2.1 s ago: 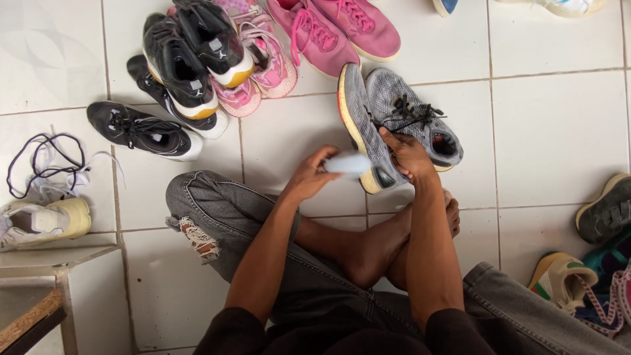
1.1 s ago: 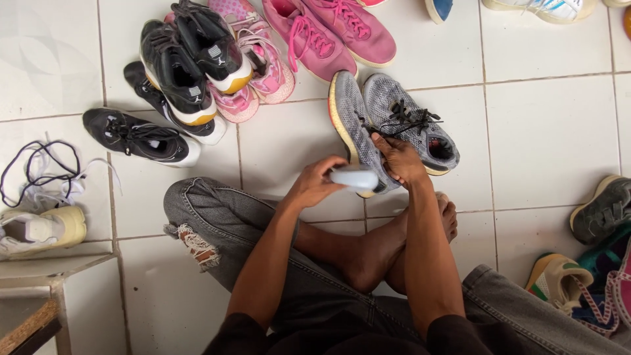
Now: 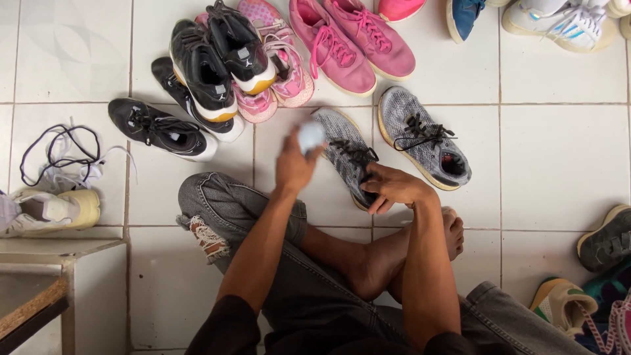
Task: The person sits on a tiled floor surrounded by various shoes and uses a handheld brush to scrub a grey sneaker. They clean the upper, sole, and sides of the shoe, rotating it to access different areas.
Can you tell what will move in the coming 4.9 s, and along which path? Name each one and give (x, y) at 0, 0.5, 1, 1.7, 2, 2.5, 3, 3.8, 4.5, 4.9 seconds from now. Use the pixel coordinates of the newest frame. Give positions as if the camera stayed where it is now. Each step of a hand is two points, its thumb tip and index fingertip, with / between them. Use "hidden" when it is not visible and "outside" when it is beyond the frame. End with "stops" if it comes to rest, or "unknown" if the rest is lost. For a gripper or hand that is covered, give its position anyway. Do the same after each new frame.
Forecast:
pale blue scrub brush: (311, 137) (335, 157) (321, 155) (298, 130) (324, 136) (319, 131) (336, 147) (342, 146) (345, 157) (338, 144)
grey knit sneaker with black laces: (347, 156) (351, 158) (357, 169) (361, 157) (356, 159) (361, 158) (361, 159) (361, 162) stops
left hand: (320, 146)/(297, 125) (346, 169)/(334, 144) (332, 166)/(317, 143) (313, 130)/(287, 120) (331, 145)/(314, 120) (324, 138)/(309, 113) (343, 157)/(334, 127) (348, 159)/(338, 129) (352, 170)/(348, 136) (343, 154)/(336, 123)
right hand: (363, 187)/(361, 178) (366, 186)/(367, 178) (389, 170)/(393, 172) (380, 190)/(402, 160) (374, 194)/(385, 160) (382, 189)/(384, 160) (384, 190)/(386, 162) (378, 193)/(380, 163) (364, 197)/(375, 162) (363, 197)/(374, 162)

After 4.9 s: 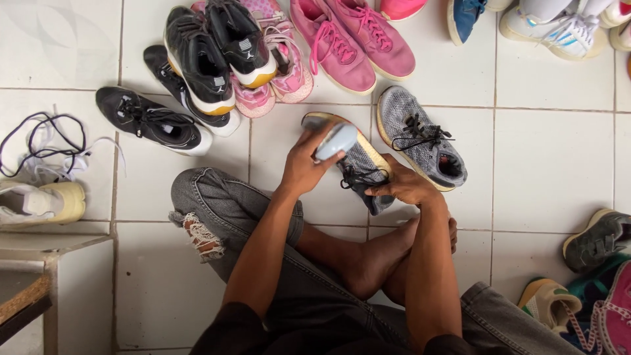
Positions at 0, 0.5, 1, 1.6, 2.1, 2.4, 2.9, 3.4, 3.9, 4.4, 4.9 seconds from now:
pale blue scrub brush: (336, 141) (347, 161) (335, 161) (337, 156) (346, 171) (330, 147) (329, 148) (330, 148) (331, 147) (327, 141) (314, 138)
grey knit sneaker with black laces: (357, 162) (354, 157) (354, 158) (354, 161) (356, 142) (360, 141) (360, 142) (359, 140) (359, 145) (350, 153) (350, 153)
left hand: (341, 152)/(334, 120) (347, 173)/(350, 142) (329, 168)/(337, 140) (329, 151)/(334, 140) (348, 158)/(354, 155) (328, 135)/(337, 135) (324, 136)/(335, 139) (324, 135)/(333, 137) (322, 135)/(331, 142) (316, 130)/(325, 138) (304, 126)/(316, 137)
right hand: (361, 195)/(371, 160) (360, 195)/(371, 160) (361, 192)/(373, 160) (363, 197)/(379, 154) (382, 169)/(393, 136) (380, 160)/(372, 127) (390, 163)/(388, 158) (383, 167)/(385, 161) (380, 163)/(389, 155) (366, 185)/(356, 185) (373, 125)/(392, 105)

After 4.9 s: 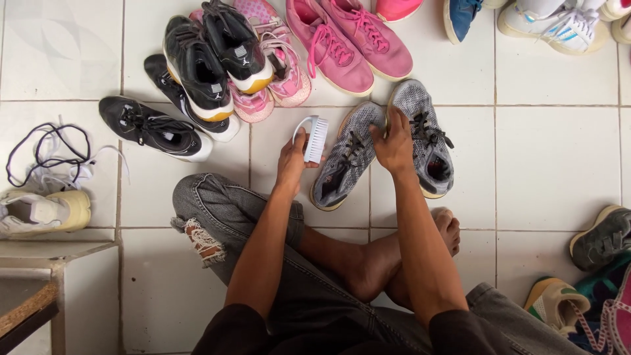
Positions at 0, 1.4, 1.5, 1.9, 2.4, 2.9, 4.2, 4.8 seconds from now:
pale blue scrub brush: (313, 139) (337, 168) (324, 164) (327, 166) (347, 181) (337, 165) (329, 164) (336, 168)
grey knit sneaker with black laces: (347, 155) (390, 157) (389, 157) (383, 162) (384, 162) (373, 163) (382, 147) (379, 147)
left hand: (302, 128)/(315, 138) (345, 170)/(332, 140) (333, 163)/(319, 139) (335, 163)/(322, 141) (358, 183)/(346, 153) (340, 174)/(336, 143) (332, 169)/(316, 150) (350, 179)/(324, 146)
right hand: (372, 125)/(390, 104) (460, 126)/(452, 134) (461, 128)/(455, 136) (444, 122)/(441, 123) (433, 125)/(430, 125) (416, 126)/(418, 124) (453, 126)/(453, 133) (443, 127)/(453, 130)

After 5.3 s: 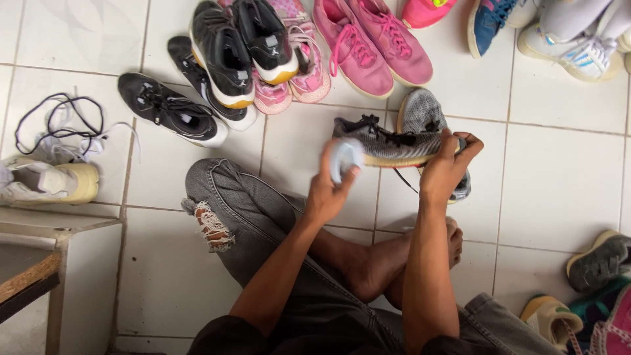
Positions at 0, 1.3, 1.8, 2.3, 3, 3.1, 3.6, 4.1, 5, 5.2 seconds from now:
pale blue scrub brush: (346, 161) (370, 189) (373, 180) (366, 185) (331, 158) (319, 152) (316, 156) (320, 157) (300, 149) (300, 150)
grey knit sneaker with black laces: (394, 144) (388, 150) (389, 156) (393, 155) (395, 155) (393, 155) (395, 163) (378, 167) (385, 160) (390, 163)
left hand: (357, 168)/(334, 139) (380, 201)/(367, 158) (379, 190)/(365, 152) (373, 199)/(361, 162) (338, 167)/(319, 149) (327, 156)/(304, 141) (322, 154)/(310, 144) (314, 155)/(319, 142) (298, 144)/(288, 143) (298, 149)/(286, 143)
right hand: (452, 133)/(460, 137) (452, 143)/(428, 124) (447, 147)/(424, 129) (462, 141)/(447, 132) (456, 143)/(451, 132) (457, 142)/(451, 129) (444, 151)/(431, 130) (350, 176)/(354, 131) (430, 137)/(433, 131) (442, 144)/(445, 141)

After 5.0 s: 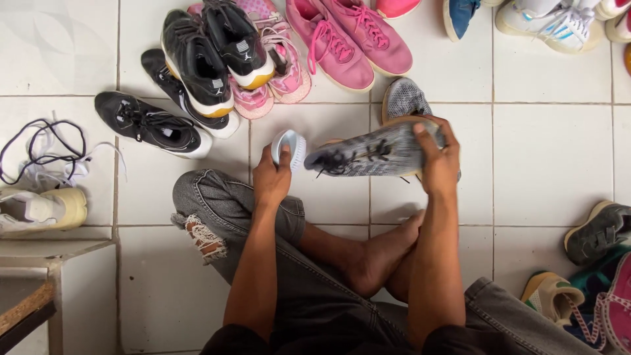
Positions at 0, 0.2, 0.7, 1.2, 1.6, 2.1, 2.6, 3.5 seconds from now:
pale blue scrub brush: (289, 150) (290, 151) (303, 157) (307, 157) (315, 160) (317, 159) (312, 159) (295, 154)
grey knit sneaker with black laces: (373, 154) (379, 155) (397, 119) (330, 25) (307, 34) stops
grey knit sneaker with black laces: (414, 120) (414, 120) (414, 120) (414, 120) (414, 120) (414, 120) (417, 162) (356, 151)
left hand: (286, 145)/(277, 145) (287, 150)/(274, 145) (303, 159)/(293, 154) (306, 158)/(298, 157) (312, 159)/(305, 159) (329, 169)/(304, 150) (323, 168)/(295, 146) (349, 182)/(350, 181)
right hand: (418, 125)/(420, 118) (431, 130)/(434, 128) (456, 129)/(455, 127) (372, 66)/(377, 63) (343, 67)/(348, 70) (474, 130)/(493, 129) (418, 188)/(410, 167) (369, 153)/(371, 158)

